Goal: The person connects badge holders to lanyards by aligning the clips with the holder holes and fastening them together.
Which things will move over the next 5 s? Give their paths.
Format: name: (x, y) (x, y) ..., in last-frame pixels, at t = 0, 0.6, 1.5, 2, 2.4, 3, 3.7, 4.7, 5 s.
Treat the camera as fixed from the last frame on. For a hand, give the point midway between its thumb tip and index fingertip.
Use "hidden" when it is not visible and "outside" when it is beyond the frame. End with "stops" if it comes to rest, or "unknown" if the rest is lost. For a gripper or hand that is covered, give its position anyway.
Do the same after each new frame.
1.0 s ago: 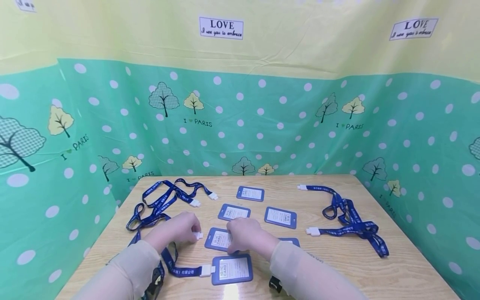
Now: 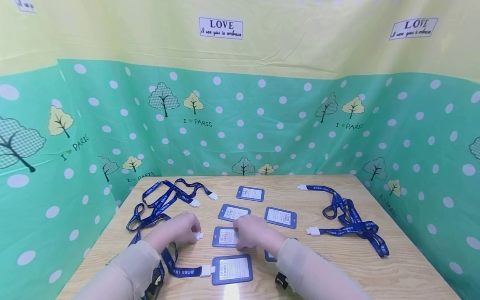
left hand: (194, 241) (195, 240) (194, 241) (195, 240) (194, 240) (197, 241) (202, 241) stops

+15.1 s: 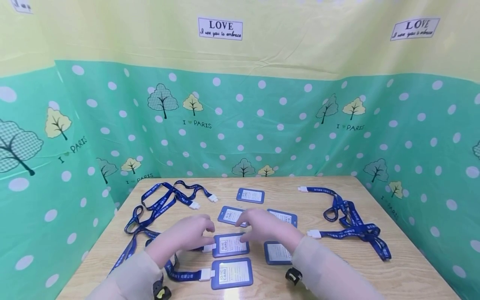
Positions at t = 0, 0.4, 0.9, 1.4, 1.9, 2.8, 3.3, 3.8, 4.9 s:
left hand: (211, 240) (213, 223) (210, 203) (207, 193) (205, 190) (200, 190) (196, 198) (193, 205) (190, 211)
right hand: (234, 236) (235, 217) (240, 188) (240, 179) (240, 177) (232, 186) (229, 193) (222, 201) (218, 206)

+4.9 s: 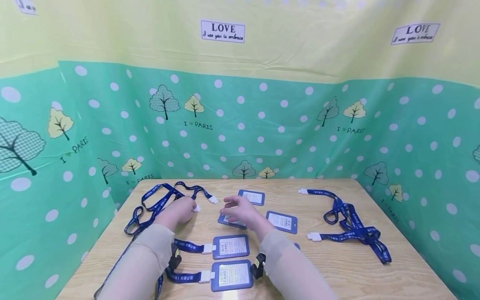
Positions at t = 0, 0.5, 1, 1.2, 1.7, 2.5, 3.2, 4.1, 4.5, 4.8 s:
blue lanyard with white clip: (156, 208) (156, 209) (154, 211) (154, 211) (153, 213) (148, 217) (147, 220) stops
left hand: (190, 212) (192, 217) (193, 224) (194, 225) (196, 223) (199, 224) (205, 224) stops
right hand: (218, 207) (223, 210) (223, 212) (224, 212) (223, 212) (225, 213) (228, 212) (234, 202) (237, 202) (238, 208)

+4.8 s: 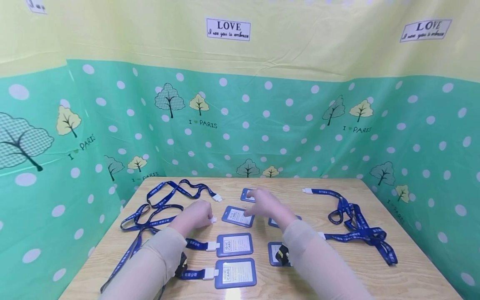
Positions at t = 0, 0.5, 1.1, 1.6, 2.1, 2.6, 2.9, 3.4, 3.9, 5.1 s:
right hand: (242, 207) (243, 220) (240, 221) (239, 224) (240, 226) (240, 228) stops

